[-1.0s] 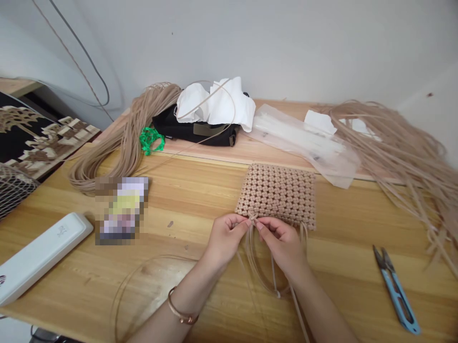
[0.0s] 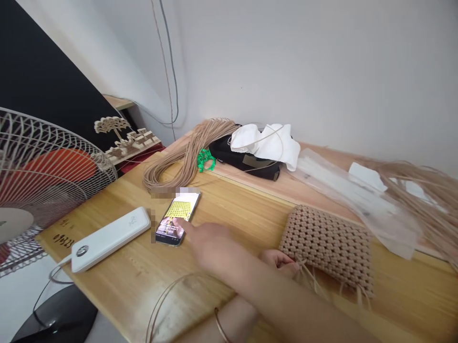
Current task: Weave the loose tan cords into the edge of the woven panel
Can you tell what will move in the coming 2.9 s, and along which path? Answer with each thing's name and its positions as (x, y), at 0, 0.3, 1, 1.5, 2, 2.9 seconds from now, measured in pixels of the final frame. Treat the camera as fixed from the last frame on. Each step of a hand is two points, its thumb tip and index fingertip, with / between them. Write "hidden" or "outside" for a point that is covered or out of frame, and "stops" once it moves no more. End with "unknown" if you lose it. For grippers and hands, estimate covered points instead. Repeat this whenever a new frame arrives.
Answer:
right hand: (184, 244)/(176, 217) (182, 230)/(178, 210) (177, 225)/(177, 212) (175, 226)/(176, 212) (175, 228)/(176, 213) (175, 231)/(176, 214)

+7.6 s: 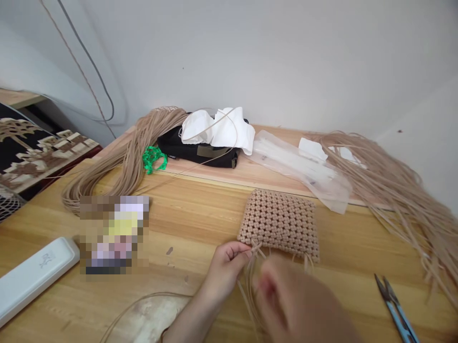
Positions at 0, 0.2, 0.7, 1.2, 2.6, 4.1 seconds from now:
right hand: (256, 259)/(255, 264) (274, 256)/(269, 256) (260, 255)/(257, 258) (260, 251)/(259, 259) (260, 253)/(257, 258) (260, 255)/(259, 256)

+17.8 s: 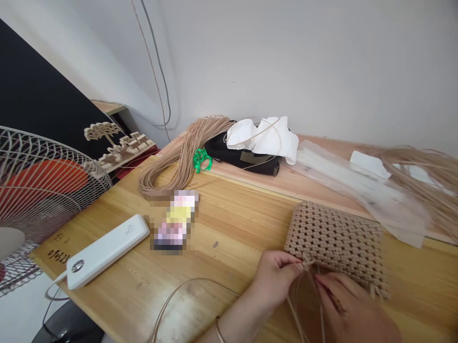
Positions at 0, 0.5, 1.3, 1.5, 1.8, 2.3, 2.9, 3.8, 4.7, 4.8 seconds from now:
left hand: (313, 265)/(309, 267) (311, 266)/(311, 270) (310, 267)/(310, 269) (309, 269)/(312, 271) (310, 269)/(308, 265) (305, 266)/(305, 266) (301, 265)/(297, 266) (290, 268)/(290, 273) (294, 268)/(303, 275) (294, 268)/(303, 277)
right hand: (323, 286)/(312, 279) (316, 278)/(304, 274) (298, 275)/(299, 269) (298, 275)/(296, 271) (297, 277)/(295, 265) (302, 277)/(296, 263) (306, 272)/(300, 270) (302, 267)/(297, 273) (299, 275)/(306, 287) (299, 276)/(308, 290)

